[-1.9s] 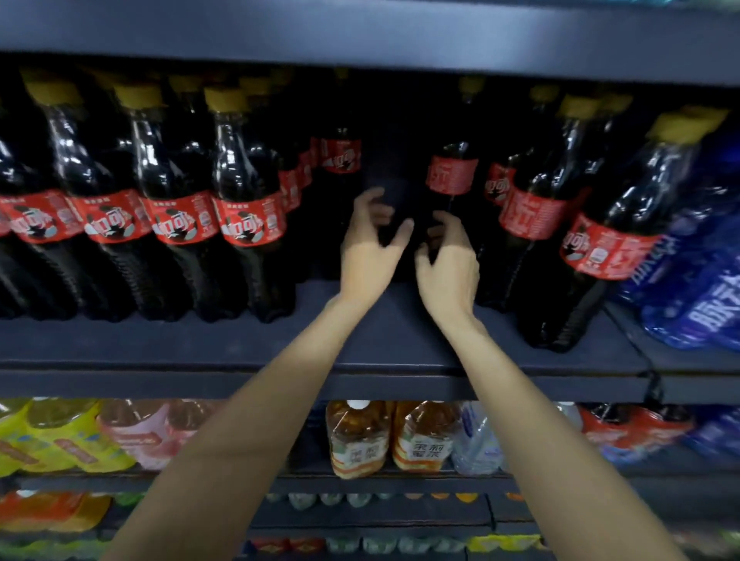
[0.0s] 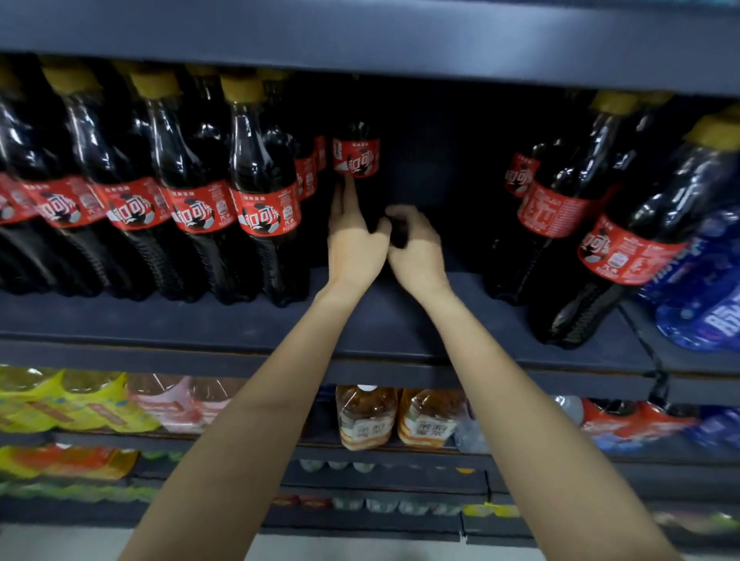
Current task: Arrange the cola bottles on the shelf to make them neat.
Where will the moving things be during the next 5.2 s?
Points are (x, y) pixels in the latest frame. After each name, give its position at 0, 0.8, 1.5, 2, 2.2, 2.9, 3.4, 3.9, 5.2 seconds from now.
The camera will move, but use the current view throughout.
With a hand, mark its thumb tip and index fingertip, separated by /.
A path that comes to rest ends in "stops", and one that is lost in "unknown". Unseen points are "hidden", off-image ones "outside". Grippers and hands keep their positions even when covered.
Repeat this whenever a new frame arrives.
cola bottle with red label: (628, 250) (617, 250) (414, 240) (354, 183) (341, 184) (343, 184) (349, 182) (349, 182) hidden
cola bottle with red label: (554, 209) (554, 209) (554, 209) (554, 209) (554, 209) (554, 209) (554, 209) (527, 226) (336, 216)
left hand: (382, 217)/(346, 175) (663, 289)/(578, 229) (401, 256)/(380, 196) (288, 238)/(209, 162) (279, 251)/(224, 171) (279, 250)/(229, 167) (514, 254)/(490, 207) (545, 251)/(503, 191) (288, 213)/(217, 151)
right hand: (381, 231)/(385, 208) (588, 319)/(636, 275) (388, 305)/(440, 224) (325, 220)/(387, 184) (318, 225)/(375, 187) (320, 228)/(374, 194) (518, 290)/(524, 258) (519, 280)/(553, 218) (300, 256)/(369, 202)

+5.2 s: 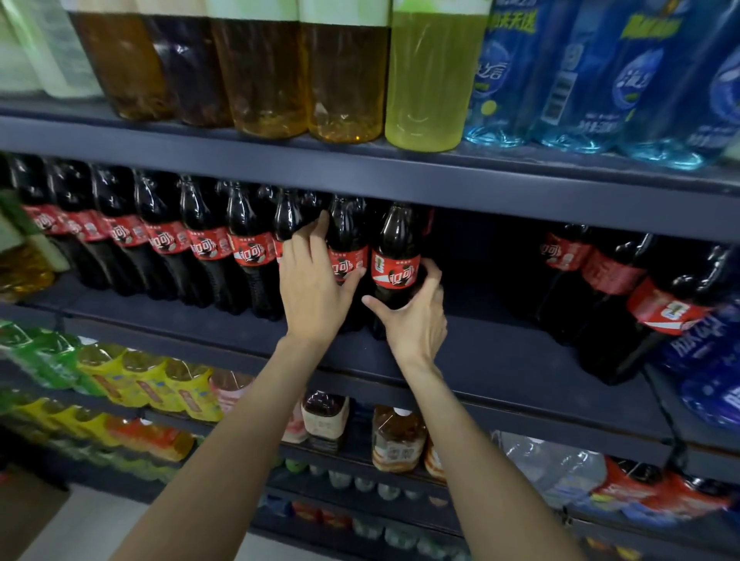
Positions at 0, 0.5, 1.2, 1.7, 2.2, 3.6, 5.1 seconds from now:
cola bottle with red label: (665, 310) (665, 310) (668, 310) (564, 314) (471, 235) (484, 230) hidden
cola bottle with red label: (609, 275) (609, 275) (609, 275) (609, 275) (609, 275) (619, 276) (459, 234)
left hand: (360, 266)/(318, 219) (375, 287)/(351, 246) (692, 329)/(629, 288) (574, 330)/(519, 284) (407, 289)/(364, 242) (560, 310)/(550, 277) (404, 276)/(374, 237)
right hand: (364, 297)/(422, 261) (389, 321)/(431, 280) (627, 352)/(669, 313) (537, 359)/(573, 292) (457, 262)/(493, 225) (578, 308)/(631, 274) (429, 254)/(475, 225)

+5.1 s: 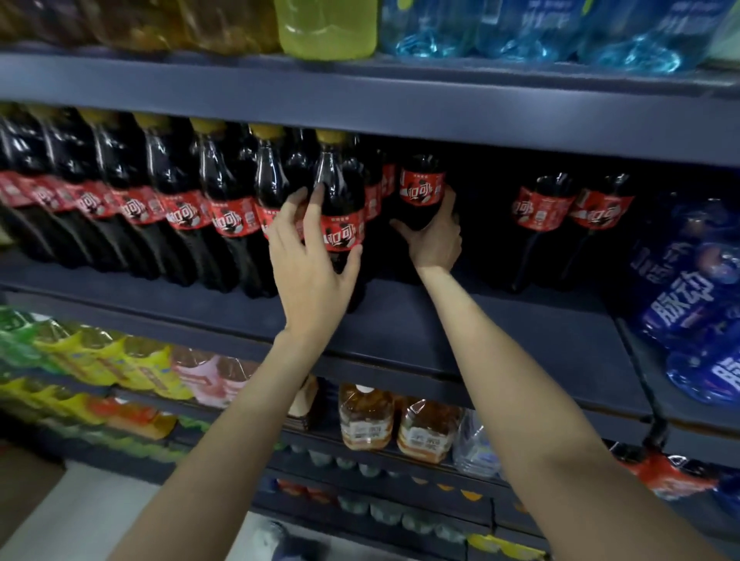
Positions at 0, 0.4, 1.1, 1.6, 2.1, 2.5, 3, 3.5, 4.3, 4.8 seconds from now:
cola bottle with red label: (540, 213) (540, 213) (508, 215) (415, 214) (409, 213) (411, 215) (436, 218) stops
cola bottle with red label: (599, 212) (599, 212) (599, 212) (599, 212) (599, 212) (599, 212) (599, 214) (519, 246) (392, 234) (393, 233)
left hand: (353, 238)/(312, 192) (356, 240)/(314, 192) (363, 248)/(313, 191) (364, 248)/(314, 193) (357, 254)/(316, 191) (360, 255)/(318, 190) (527, 271)/(523, 231) (529, 264)/(491, 217) (385, 257)/(329, 208) (391, 256)/(319, 203)
right hand: (393, 218)/(446, 185) (404, 231)/(451, 192) (470, 241)/(532, 210) (398, 250)/(439, 196) (388, 247)/(433, 198) (383, 252)/(432, 200) (556, 249)/(618, 222) (479, 287)/(535, 243) (368, 276)/(421, 230) (367, 287)/(419, 213)

